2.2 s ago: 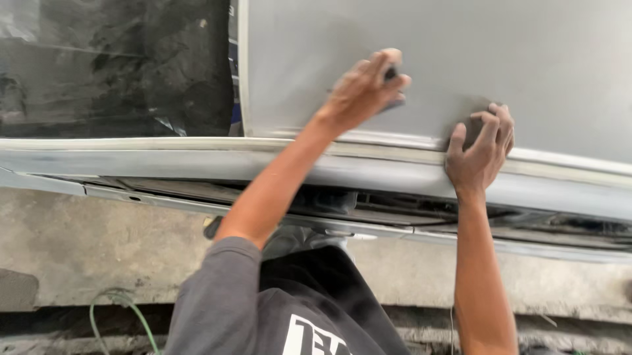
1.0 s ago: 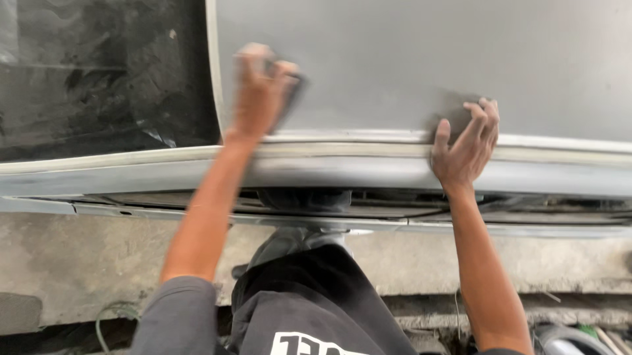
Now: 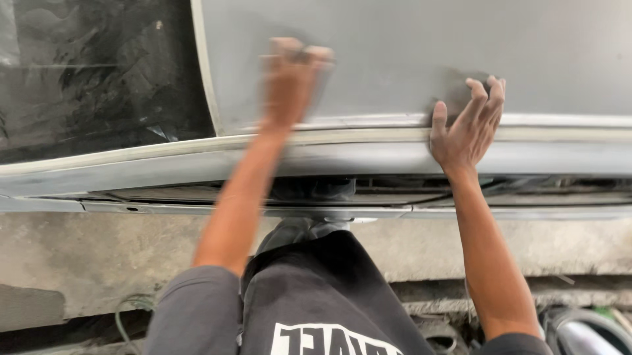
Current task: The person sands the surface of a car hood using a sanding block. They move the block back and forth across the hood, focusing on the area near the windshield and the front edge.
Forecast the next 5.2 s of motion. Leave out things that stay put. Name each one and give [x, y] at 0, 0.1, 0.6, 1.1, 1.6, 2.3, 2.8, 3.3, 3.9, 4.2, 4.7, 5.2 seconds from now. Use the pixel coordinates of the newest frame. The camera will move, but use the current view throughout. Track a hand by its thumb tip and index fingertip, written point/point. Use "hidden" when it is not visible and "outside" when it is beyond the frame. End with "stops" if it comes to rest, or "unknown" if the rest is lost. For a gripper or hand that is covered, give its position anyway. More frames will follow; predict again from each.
dark gray sanding block: [308, 74] [230, 86] [252, 91] [262, 82] [276, 83] [276, 82] [244, 70] [265, 78] [341, 86] [442, 108] [389, 131] [370, 132]
left hand: [321, 61]/[318, 49] [255, 60]/[252, 51] [272, 65]/[269, 47] [280, 61]/[280, 49] [308, 79]/[304, 58] [305, 88]/[295, 48] [280, 63]/[257, 27] [283, 74]/[264, 44] [344, 84]/[334, 69] [429, 99]/[423, 72] [267, 153]/[240, 118] [265, 157]/[241, 124]
right hand: [439, 104]/[470, 79] [436, 104]/[466, 80] [441, 102]/[472, 83] [445, 103]/[474, 82] [447, 108]/[471, 86] [441, 113]/[469, 92] [445, 115]/[469, 94] [453, 110]/[478, 88] [462, 112]/[484, 89] [421, 124]/[466, 93] [365, 141]/[405, 99] [351, 143]/[378, 109]

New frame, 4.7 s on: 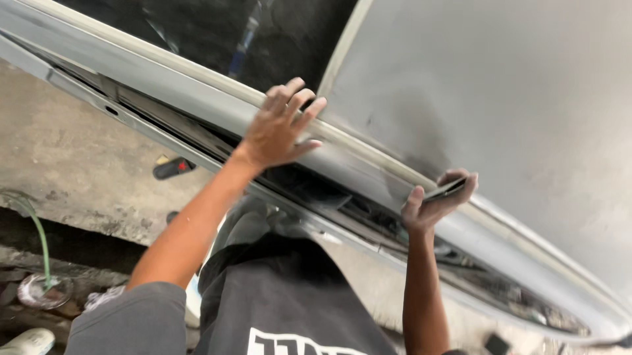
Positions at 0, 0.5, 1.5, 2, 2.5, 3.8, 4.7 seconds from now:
dark gray sanding block: [444, 189] [438, 184] [381, 127] [426, 116] [416, 115] [414, 139] [349, 96]
left hand: [334, 147]/[330, 102] [323, 147]/[320, 106] [319, 142]/[324, 113] [318, 133]/[322, 109] [314, 129]/[320, 105] [311, 126]/[313, 107] [313, 126]/[313, 106]
right hand: [419, 185]/[475, 174] [414, 183]/[462, 172] [375, 124]/[379, 115] [430, 152]/[407, 138] [405, 126]/[466, 82] [390, 146]/[424, 113] [341, 115]/[350, 101]

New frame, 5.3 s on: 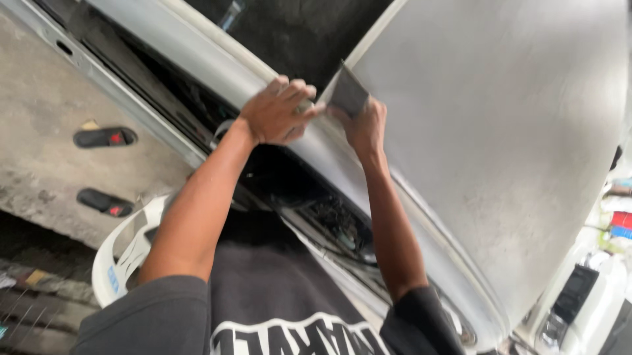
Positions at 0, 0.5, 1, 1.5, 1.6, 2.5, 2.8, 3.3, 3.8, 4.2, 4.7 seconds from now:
dark gray sanding block: [348, 93] [365, 108] [373, 128] [370, 130] [357, 121] [339, 107] [386, 149] [385, 142] [381, 134] [347, 96] [382, 131]
left hand: [303, 117]/[321, 102] [302, 115]/[318, 108] [301, 115]/[312, 106] [300, 111]/[324, 100] [300, 113]/[323, 102] [300, 114]/[324, 102] [300, 115]/[324, 105] [300, 108]/[324, 97] [295, 109]/[319, 96] [294, 108]/[316, 97] [296, 100]/[311, 91]
right hand: [336, 114]/[352, 105] [336, 122]/[349, 101] [355, 140]/[366, 132] [361, 126]/[365, 123] [350, 126]/[358, 116] [342, 118]/[355, 119] [376, 156]/[384, 152] [368, 149]/[377, 140] [367, 148]/[377, 146] [339, 118]/[352, 121] [375, 150]/[388, 150]

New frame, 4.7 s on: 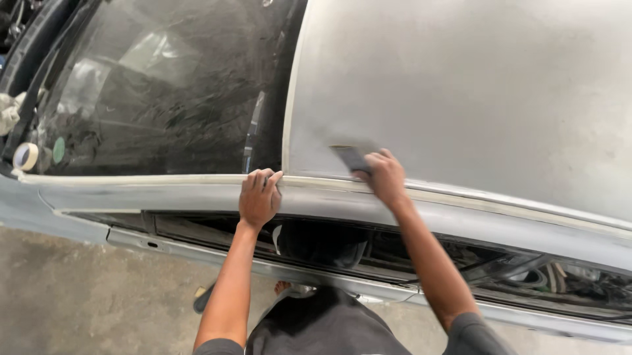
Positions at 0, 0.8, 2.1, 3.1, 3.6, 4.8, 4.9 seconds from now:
dark gray sanding block: [352, 159] [373, 160] [318, 160] [362, 167] [353, 167] [487, 199] [496, 209]
left hand: [274, 184]/[278, 172] [274, 181]/[278, 175] [306, 189]/[307, 192] [308, 189]/[309, 193] [310, 194]/[310, 197] [314, 212]/[318, 206] [317, 211]/[317, 209]
right hand: [358, 175]/[369, 168] [371, 179]/[388, 160] [325, 182]/[335, 169] [369, 190]/[372, 174] [351, 190]/[357, 174] [453, 197]/[473, 198] [458, 205]/[476, 208]

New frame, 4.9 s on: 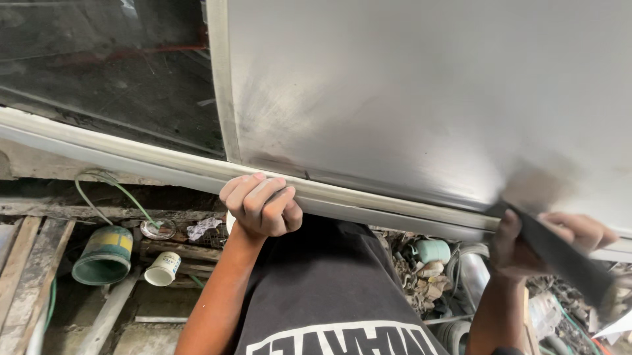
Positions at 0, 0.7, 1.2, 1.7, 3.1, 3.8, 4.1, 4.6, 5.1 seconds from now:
dark gray sanding block: [561, 254] [509, 199] [328, 126] [306, 108] [416, 135] [368, 108] [367, 98] [389, 107] outside
left hand: [289, 195]/[291, 186] [292, 186]/[293, 167] [301, 175]/[295, 159] [303, 168]/[295, 152] [296, 170]/[289, 158] [296, 162]/[292, 151] [296, 159]/[291, 145] [295, 151]/[284, 134] [280, 135]/[278, 127]
right hand: [510, 213]/[534, 225] [468, 197]/[481, 195] [339, 153]/[363, 148] [331, 143]/[356, 132] [402, 166]/[429, 149] [365, 143]/[394, 128] [374, 140]/[404, 125] [388, 140]/[421, 124] [598, 134]/[626, 125]

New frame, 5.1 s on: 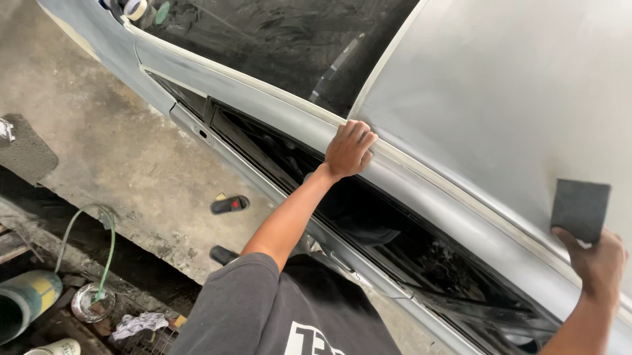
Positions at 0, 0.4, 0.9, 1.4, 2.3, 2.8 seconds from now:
dark gray sanding block: [580, 210] [571, 222] [506, 211] [486, 194] [451, 159] [477, 186]
left hand: [366, 147]/[372, 137] [365, 134]/[365, 131] [500, 191]/[498, 193] [478, 204]/[501, 190] [448, 183]/[478, 156] [467, 204]/[498, 191]
right hand: [549, 227]/[564, 226] [553, 225]/[571, 224] [508, 219]/[527, 218] [557, 265]/[556, 264] [557, 267]/[558, 266] [549, 269]/[547, 267]

